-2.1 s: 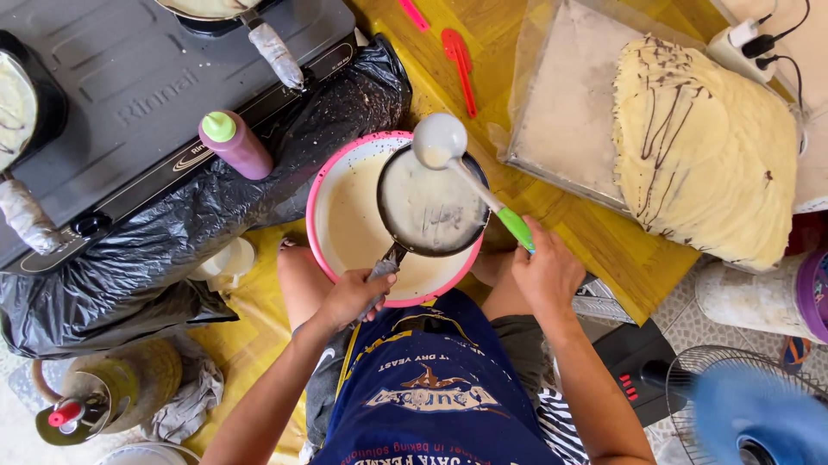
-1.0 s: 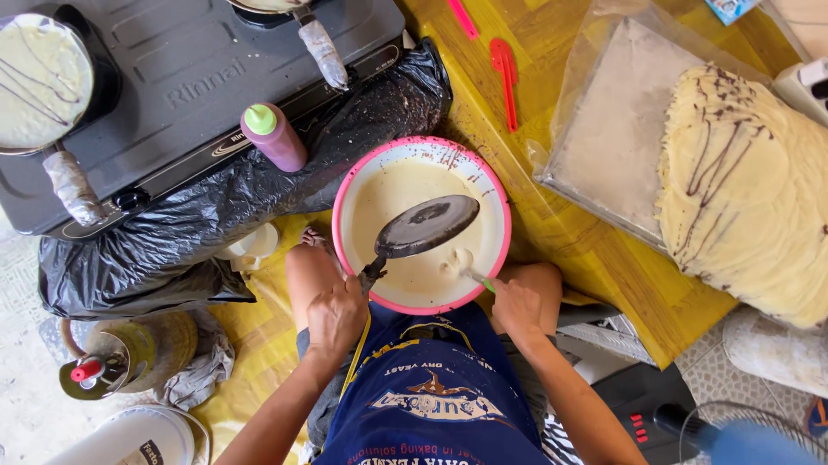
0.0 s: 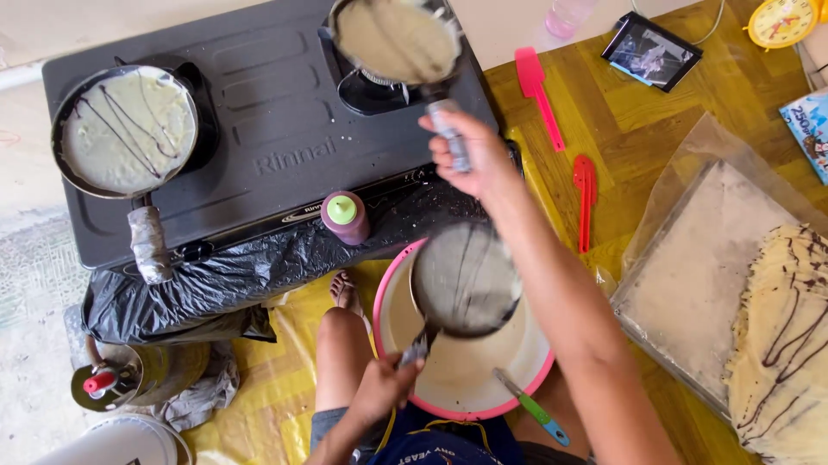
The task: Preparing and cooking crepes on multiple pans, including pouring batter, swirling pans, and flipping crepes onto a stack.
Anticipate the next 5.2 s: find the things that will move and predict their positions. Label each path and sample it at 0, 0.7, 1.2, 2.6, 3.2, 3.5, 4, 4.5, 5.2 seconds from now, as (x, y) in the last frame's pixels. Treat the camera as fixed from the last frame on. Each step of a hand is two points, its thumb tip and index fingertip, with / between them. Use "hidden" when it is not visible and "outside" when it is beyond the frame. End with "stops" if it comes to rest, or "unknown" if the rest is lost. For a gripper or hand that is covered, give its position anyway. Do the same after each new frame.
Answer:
small crepe pan with wrapped handle: (466, 279) (435, 57) (416, 184) stops
small crepe pan with wrapped handle: (396, 39) (665, 301) (807, 381) (368, 326) (524, 375) (508, 360) (147, 297) (434, 317) (468, 296)
ladle with green handle: (517, 394) (517, 394) (517, 394) (517, 394) (517, 394) (517, 394) (517, 394) (520, 393) (565, 391)
purple squeeze bottle with green cap: (345, 217) (345, 217) (345, 217) (469, 351) (583, 418) (599, 430) (352, 218) (358, 230) (358, 230)
left hand: (418, 362)/(416, 373) (401, 128)/(415, 144) (411, 341)/(434, 379) (354, 447)/(343, 463) (466, 455)/(454, 452) (446, 445)/(435, 445) (237, 434)/(237, 428) (390, 422)/(366, 424) (406, 356)/(374, 348)
right hand: (448, 119)/(427, 124) (680, 454)/(649, 405) outside (456, 360)/(474, 284) (575, 453)/(593, 391) (568, 423)/(612, 369) (337, 238)/(373, 193) (528, 388)/(549, 409) (618, 439)/(625, 414)

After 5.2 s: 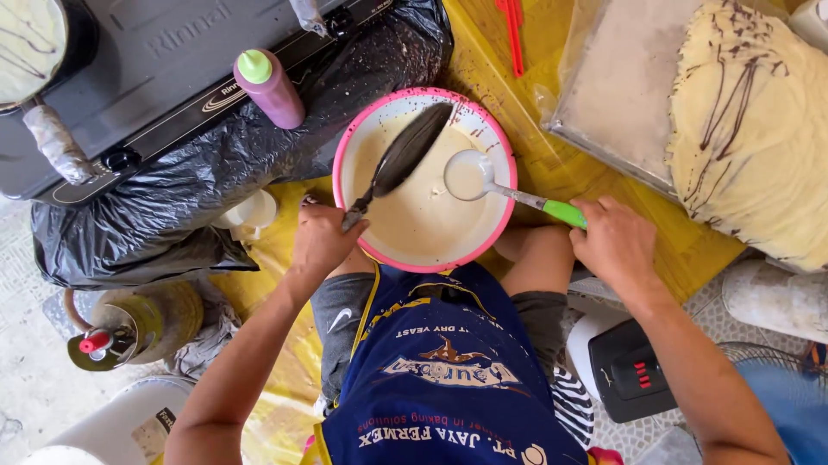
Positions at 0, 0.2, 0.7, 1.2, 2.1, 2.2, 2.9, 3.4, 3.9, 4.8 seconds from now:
small crepe pan with wrapped handle: (411, 150) (415, 154) (383, 134) (443, 117) (476, 172) (485, 173) (430, 175) (421, 174) (428, 164) outside
small crepe pan with wrapped handle: (26, 49) (26, 49) (26, 49) (26, 49) (26, 49) (26, 49) (26, 49) (26, 49) (26, 49) (424, 23)
ladle with green handle: (514, 195) (493, 185) (481, 131) (488, 172) (526, 161) (508, 161) (485, 234) (479, 245) (482, 248) (488, 254)
left hand: (368, 224)/(336, 226) (378, 221)/(369, 238) (358, 212)/(365, 238) (426, 218)/(432, 239) (429, 257)/(422, 274) (431, 260)/(425, 278) (358, 254)/(342, 256) (361, 246)/(355, 255) (405, 253)/(389, 259) (67, 134)/(103, 147)
right hand: (576, 232)/(578, 209) (557, 231)/(555, 201) (552, 190)/(547, 160) (571, 231)/(560, 203) (562, 228)/(571, 200) (548, 227)/(556, 200) (519, 264)/(509, 245) (498, 276)/(494, 250) (229, 190)/(229, 167) (511, 179)/(472, 164)

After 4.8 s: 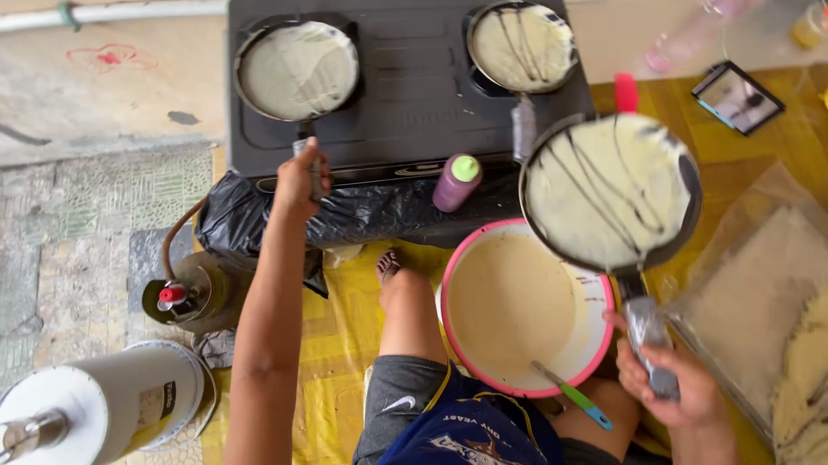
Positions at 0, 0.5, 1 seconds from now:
small crepe pan with wrapped handle: (611, 192) outside outside
right hand: (648, 353)/(611, 320) outside outside

